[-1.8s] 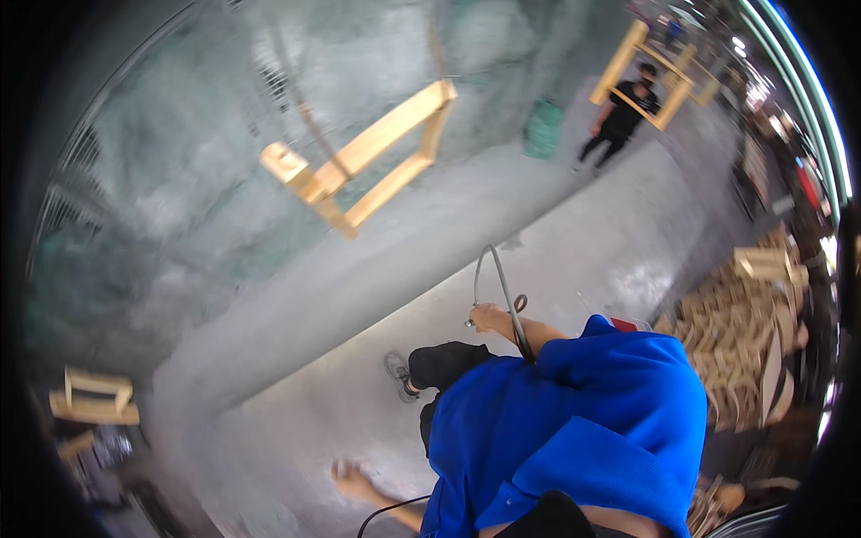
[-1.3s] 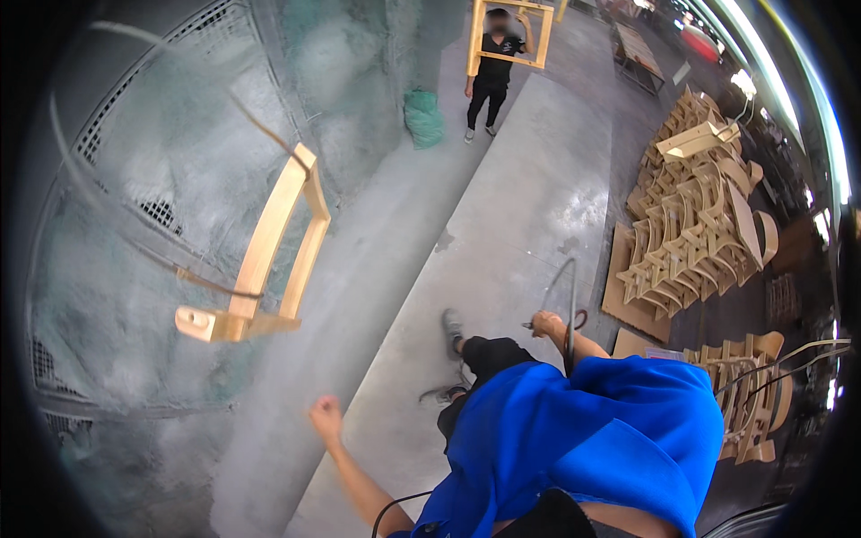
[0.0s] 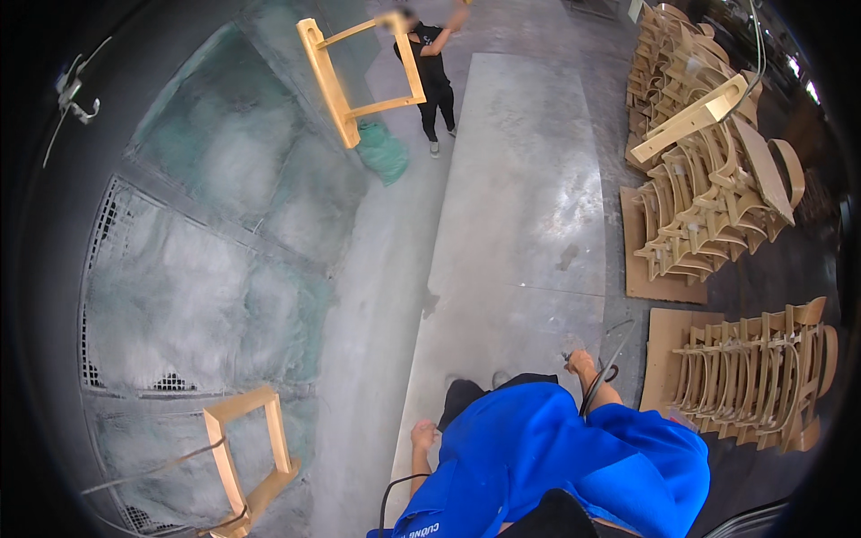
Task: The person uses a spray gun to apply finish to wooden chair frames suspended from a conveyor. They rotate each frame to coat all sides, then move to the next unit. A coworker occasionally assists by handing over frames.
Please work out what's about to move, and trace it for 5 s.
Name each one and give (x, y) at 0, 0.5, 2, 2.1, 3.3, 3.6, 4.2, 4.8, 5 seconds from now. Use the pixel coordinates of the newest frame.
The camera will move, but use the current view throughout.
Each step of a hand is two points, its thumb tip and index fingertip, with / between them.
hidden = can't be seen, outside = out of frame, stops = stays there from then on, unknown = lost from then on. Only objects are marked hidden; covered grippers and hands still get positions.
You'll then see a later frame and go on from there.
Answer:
metal spray gun with hose: (572, 359) (569, 355) (578, 173) (579, 170) (566, 35) outside (556, 8) (556, 43) (558, 41)
left hand: (432, 424)/(430, 422) (428, 382)/(429, 381) (487, 47)/(485, 48) (482, 37)/(480, 38) outside outside outside (481, 3)/outside (501, 48)/(497, 44)
right hand: (564, 371)/(570, 365) (559, 362)/(567, 360) (571, 173)/(586, 176) (571, 169)/(585, 174) (559, 31)/(565, 42) outside (553, 5)/(551, 15) (554, 41)/(553, 49) (557, 39)/(560, 49)

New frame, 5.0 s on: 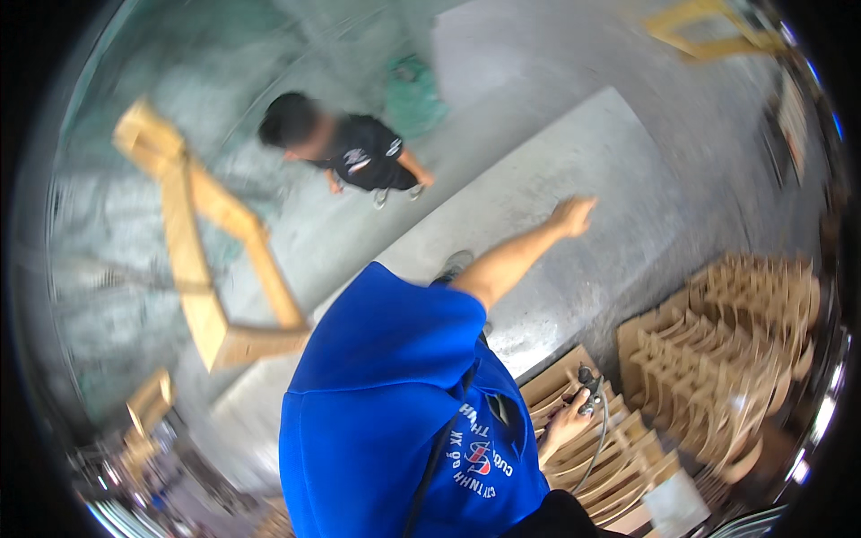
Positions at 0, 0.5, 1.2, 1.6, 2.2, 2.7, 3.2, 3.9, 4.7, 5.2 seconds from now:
metal spray gun with hose: (589, 387) (585, 362) (511, 413) (481, 414) (463, 435) (437, 453) (461, 470) (436, 434) (391, 383) (330, 416)
wooden chair frame: (209, 242) (209, 242) (233, 270) (225, 289) (216, 292) (242, 309) (269, 366) (265, 297) (265, 281) (265, 281)
left hand: (584, 224)/(591, 204) (333, 335)/(337, 340) (377, 265)/(326, 238) (360, 297)/(315, 276) (252, 257)/(193, 257) (233, 300)/(173, 276) (240, 350)/(178, 306) (295, 239)/(223, 214) (310, 426)/(306, 424) (195, 396)/(181, 398)
right hand: (588, 391)/(570, 398) (584, 366)/(574, 377) (504, 415)/(498, 419) (475, 417)/(474, 422) (457, 439)/(456, 438) (431, 464)/(429, 455) (441, 477)/(455, 461) (426, 446)/(433, 439) (389, 394)/(402, 389) (328, 427)/(337, 412)

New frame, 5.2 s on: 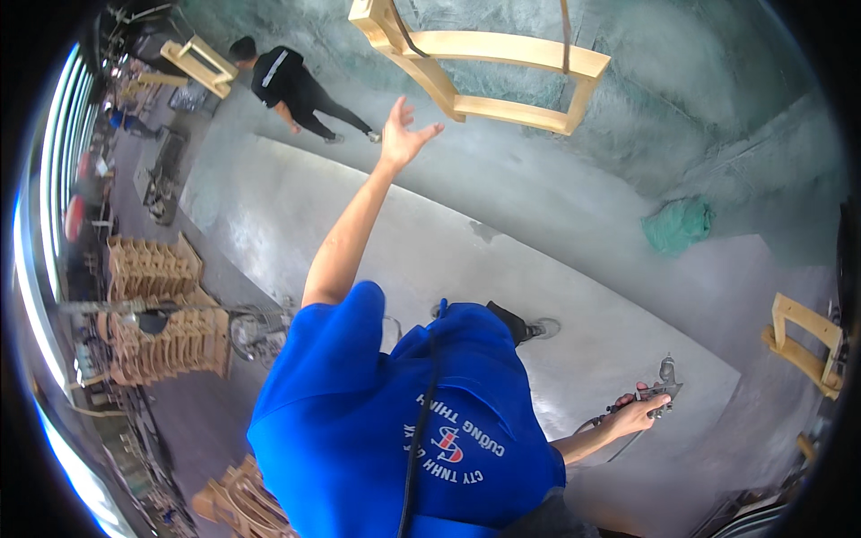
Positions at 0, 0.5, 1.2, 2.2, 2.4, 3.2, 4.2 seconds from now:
metal spray gun with hose: (663, 385) (549, 384) (340, 293) (250, 428) (160, 380) (488, 206) (641, 470)
wooden chair frame: (484, 74) (493, 65) (434, 128) (350, 226) (373, 214) (532, 142) (615, 135)
two-pronged metal wire hanger: (484, 16) (484, 16) hidden hidden (572, 157) (650, 165) (684, 68)
left hand: (441, 129)/(401, 100) (459, 84)/(448, 60) (446, 118)/(458, 94) (364, 174)/(385, 147) (381, 182)/(402, 151) (505, 136)/(517, 109) (563, 114)/(568, 96)
right hand: (668, 393)/(652, 383) (552, 392)/(538, 383) (322, 292)/(338, 302) (239, 420)/(252, 406) (153, 378)/(178, 364) (475, 194)/(471, 233) (643, 479)/(628, 445)

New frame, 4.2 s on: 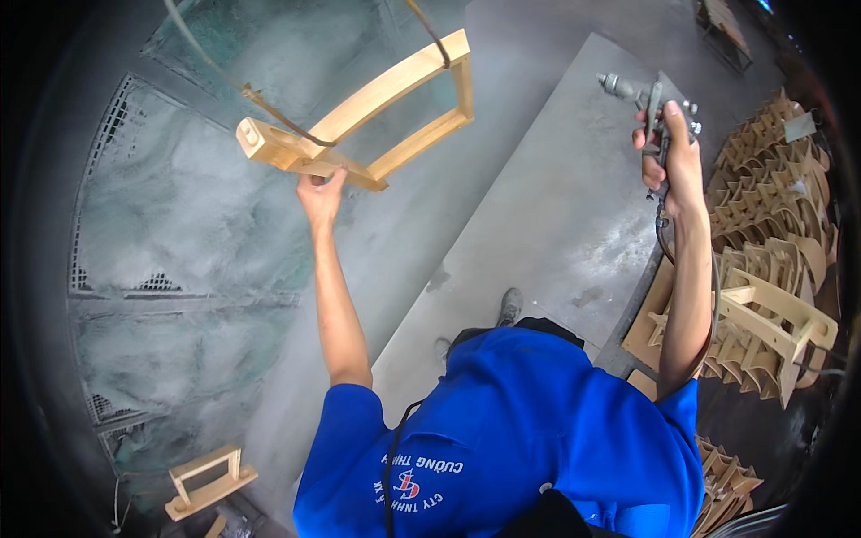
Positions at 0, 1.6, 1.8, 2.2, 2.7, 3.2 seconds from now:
metal spray gun with hose: (655, 108) (581, 260) (548, 209) (508, 248) (547, 59) (570, 198)
wooden chair frame: (370, 118) hidden (391, 77) (396, 75) (384, 76) (407, 114)
two-pronged metal wire hanger: (316, 47) hidden outside outside outside outside
right hand: (662, 104)/(635, 122) (617, 273)/(554, 261) (587, 232)/(520, 225) (521, 233)/(494, 249) (573, 65)/(529, 82) (574, 200)/(552, 214)

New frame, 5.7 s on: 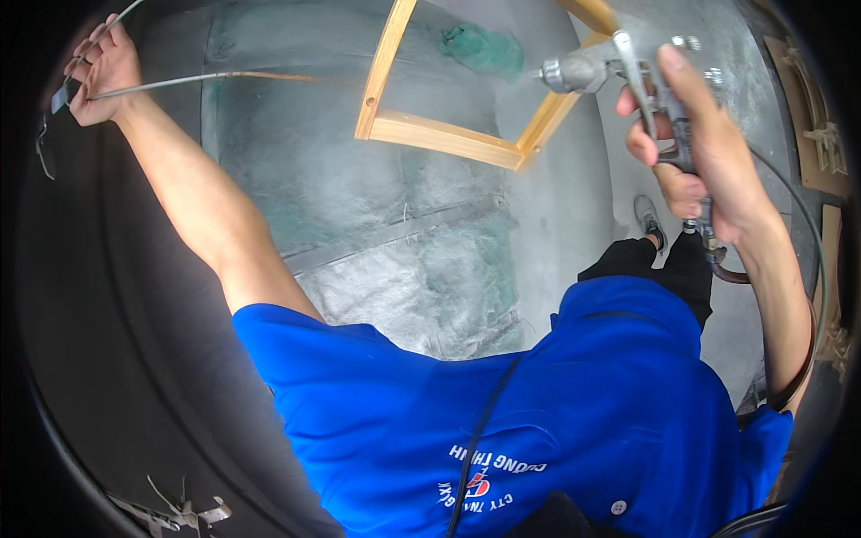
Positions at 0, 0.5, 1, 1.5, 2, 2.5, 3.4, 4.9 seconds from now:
metal spray gun with hose: (639, 83) (543, 60) (692, 189) (700, 215) (725, 249) (749, 227) (724, 335) (794, 397)
wooden chair frame: hidden hidden (449, 56) (445, 32) (456, 75) outside stops
wooden chair frame: hidden hidden hidden hidden hidden (456, 508) (459, 496) (575, 521)
two-pronged metal wire hanger: hidden hidden (233, 60) (224, 45) (201, 64) hidden hidden hidden
right hand: (661, 44)/(629, 116) (540, 83)/(593, 84) (693, 191)/(682, 212) (717, 227)/(683, 217) (748, 258)/(712, 246) (772, 238)/(745, 227) (733, 340)/(725, 334) (796, 404)/(791, 397)

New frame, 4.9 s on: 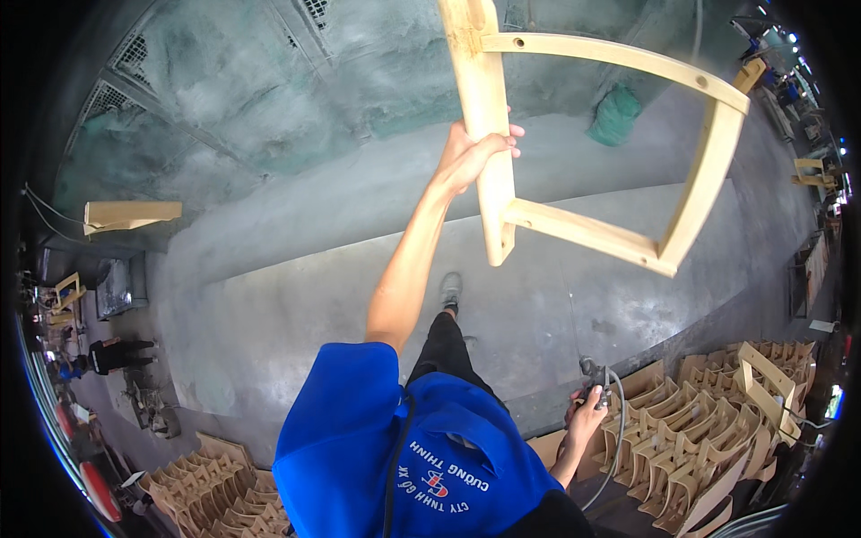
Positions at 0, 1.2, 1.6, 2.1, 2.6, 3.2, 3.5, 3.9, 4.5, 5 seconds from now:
metal spray gun with hose: (595, 382) (579, 302) (578, 301) (580, 314) (580, 312) (577, 372) (585, 426) (596, 444) (631, 427) (625, 417)
wooden chair frame: (592, 141) (576, 62) (593, 63) (560, 5) (606, 32) (702, 205) (759, 252) (798, 279) (806, 307) (786, 337)
two-pronged metal wire hanger: hidden (718, 70) (723, 73) outside hidden (776, 251) (808, 330) (823, 363) hidden (816, 403)
left hand: (505, 140)/(507, 112) (518, 12)/(513, 17) (531, 35)/(506, 17) outside (623, 8)/(622, 10) (716, 216)/(718, 208) (773, 272)/(773, 272) (807, 298)/(806, 298) (818, 328)/(816, 332) (799, 356)/(796, 358)
right hand: (598, 386)/(584, 385) (585, 303)/(563, 318) (584, 303)/(561, 317) (584, 317)/(561, 323) (580, 310)/(560, 320) (578, 368)/(557, 369) (586, 423)/(567, 417) (600, 440)/(583, 433) (633, 423)/(619, 412) (629, 413)/(615, 400)

